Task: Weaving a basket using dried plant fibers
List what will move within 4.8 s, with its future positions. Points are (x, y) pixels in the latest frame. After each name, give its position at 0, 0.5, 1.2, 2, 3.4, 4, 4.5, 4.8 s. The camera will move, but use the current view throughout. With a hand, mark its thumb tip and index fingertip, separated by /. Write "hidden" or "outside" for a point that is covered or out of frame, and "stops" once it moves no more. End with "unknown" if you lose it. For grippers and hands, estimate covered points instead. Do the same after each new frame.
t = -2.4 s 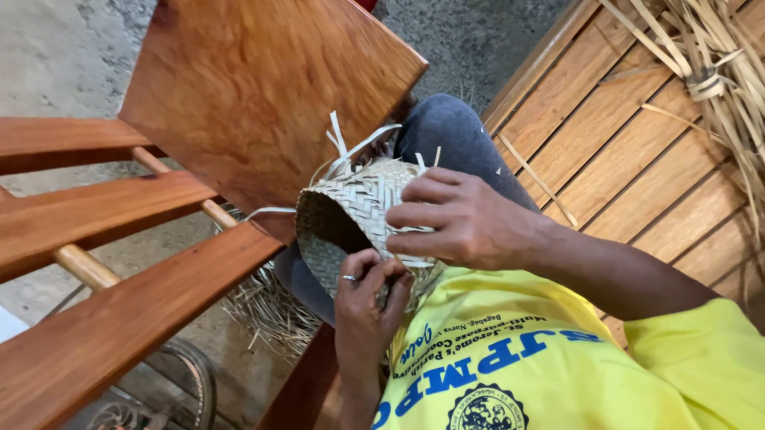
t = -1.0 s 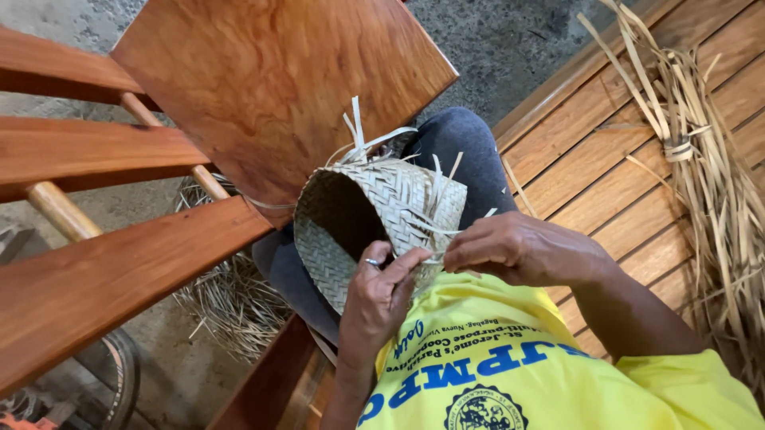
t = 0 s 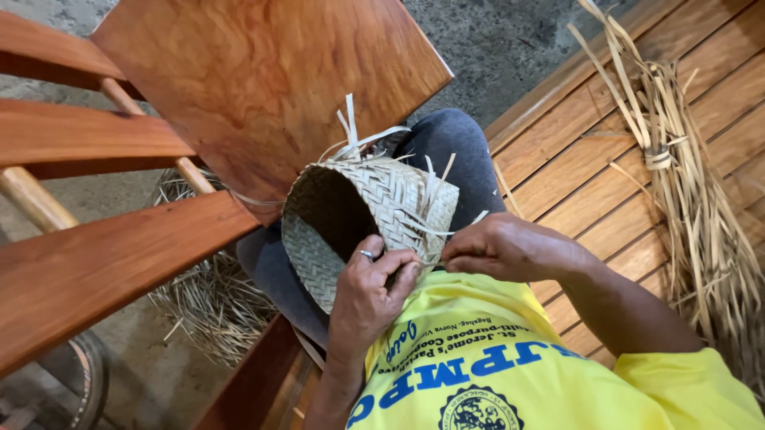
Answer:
woven straw basket: (368, 227) (367, 226) (373, 224) (371, 226) (383, 219) stops
left hand: (418, 265)/(420, 263) (388, 262)/(381, 233) (402, 271)/(384, 248) (413, 273)/(398, 250) (418, 274)/(421, 260) (424, 271)/(425, 255) (430, 270)/(428, 260) (425, 270)/(424, 256)
right hand: (449, 272)/(448, 271) (451, 281)/(451, 282) (436, 281)/(430, 284) (429, 277)/(426, 280) (464, 280)/(458, 286) (476, 275)/(450, 270) (470, 259)/(448, 252) (523, 258)/(468, 226)

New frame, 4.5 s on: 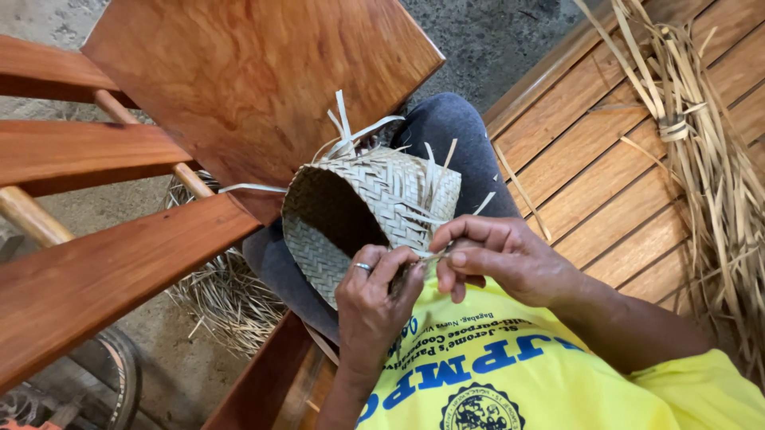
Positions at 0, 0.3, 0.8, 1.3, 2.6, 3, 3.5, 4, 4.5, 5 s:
woven straw basket: (368, 219) (371, 219) (368, 221) (368, 219) (379, 215) (377, 216) (385, 215) stops
left hand: (417, 269)/(414, 260) (414, 269)/(412, 254) (409, 262)/(411, 261) (406, 261)/(411, 253) (362, 265)/(371, 240) (386, 288)/(397, 266) (382, 304)/(384, 294) (379, 275)/(368, 277) (374, 278)/(362, 278) (379, 269)/(370, 272)
right hand: (456, 257)/(434, 249) (504, 258)/(448, 224) (423, 261)/(411, 248) (417, 252)/(415, 253) (445, 283)/(428, 274) (436, 281)/(422, 271) (435, 269)/(429, 271) (434, 266)/(430, 268) (435, 280)/(422, 267) (433, 266)/(430, 270)

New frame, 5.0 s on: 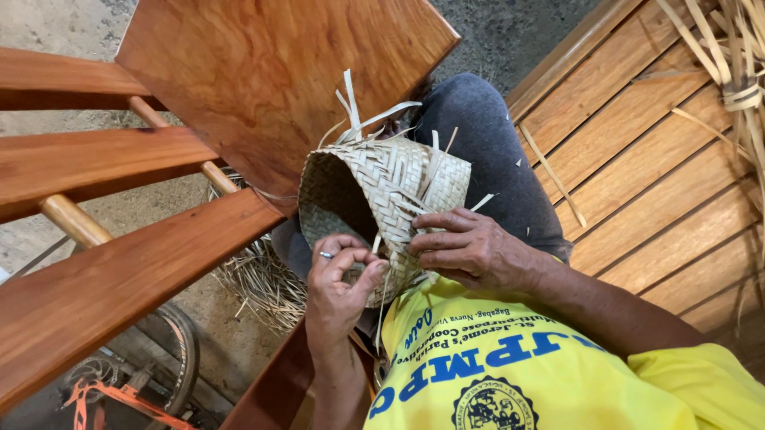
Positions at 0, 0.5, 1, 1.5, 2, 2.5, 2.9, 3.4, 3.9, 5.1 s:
left hand: (382, 263)/(374, 266) (371, 270)/(368, 270) (375, 260)/(367, 263) (378, 257)/(369, 261) (379, 253)/(373, 253) (391, 257)/(371, 217) (401, 257)/(377, 215) (407, 255)/(380, 222) (358, 273)/(386, 266) (392, 280)/(389, 287)
right hand: (429, 263)/(428, 265) (430, 261)/(429, 264) (429, 260)/(428, 263) (429, 260)/(428, 263) (432, 261)/(430, 262) (440, 274)/(421, 277) (407, 269)/(423, 252) (416, 255)/(424, 250) stops

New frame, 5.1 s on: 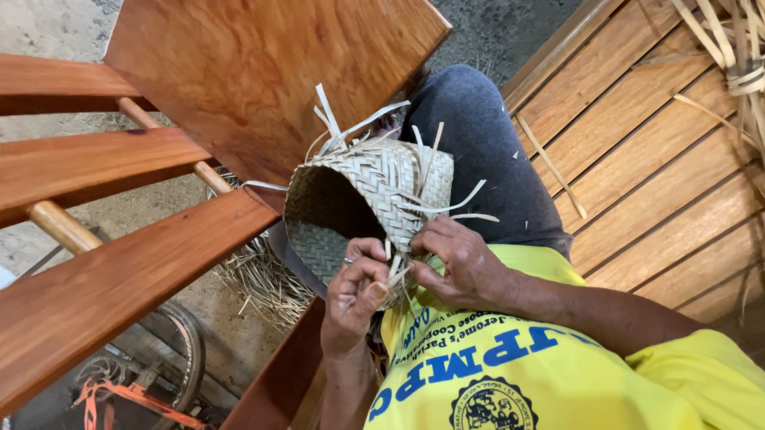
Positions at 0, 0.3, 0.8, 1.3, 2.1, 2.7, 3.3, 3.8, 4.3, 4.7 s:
left hand: (385, 286)/(385, 291) (394, 280)/(388, 275) (389, 279)/(380, 274) (393, 272)/(384, 270) (385, 272)/(378, 271) (383, 265)/(373, 275) (380, 259)/(372, 263) (388, 259)/(374, 265) (378, 265)/(367, 271) (382, 267)/(373, 260)

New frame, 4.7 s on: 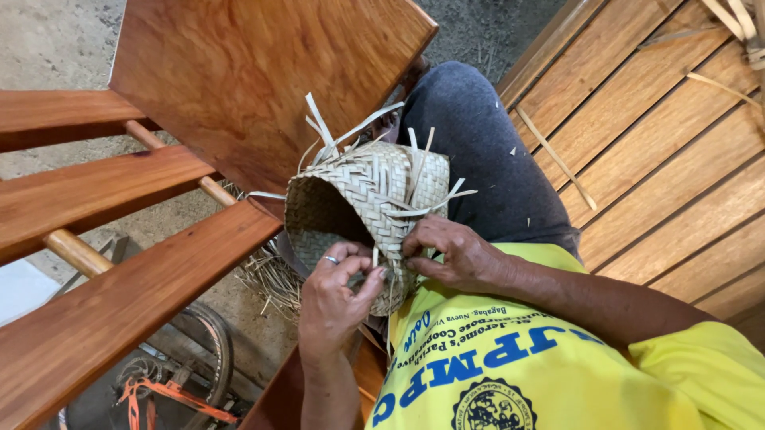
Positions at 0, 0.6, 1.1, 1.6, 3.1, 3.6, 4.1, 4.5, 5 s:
woven straw basket: (366, 221) (365, 220) (391, 251) (363, 263) (353, 256) (348, 263) (334, 278) (343, 264) (349, 255)
left hand: (380, 272)/(371, 265) (399, 279)/(359, 241) (386, 284)/(387, 279) (370, 287)/(374, 277) (328, 283)/(339, 271) (344, 291)/(345, 290) (319, 325)/(335, 319) (354, 306)/(346, 301) (341, 285)/(344, 287)
right hand: (414, 265)/(412, 258) (408, 260)/(409, 235) (410, 275)/(406, 260) (385, 281)/(384, 276) (378, 277)/(362, 277) (373, 281)/(357, 282) (369, 291)/(352, 288) (367, 287)/(362, 281) (374, 274)/(373, 271)

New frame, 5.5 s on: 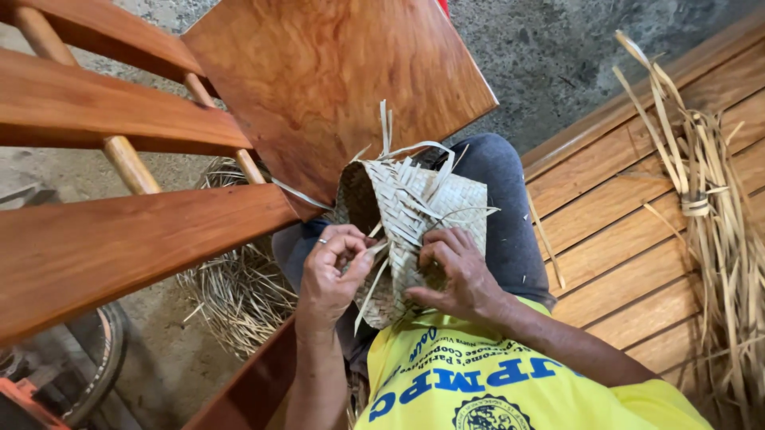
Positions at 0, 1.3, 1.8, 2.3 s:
left hand: (371, 256)/(366, 259) (369, 249)/(367, 245) stops

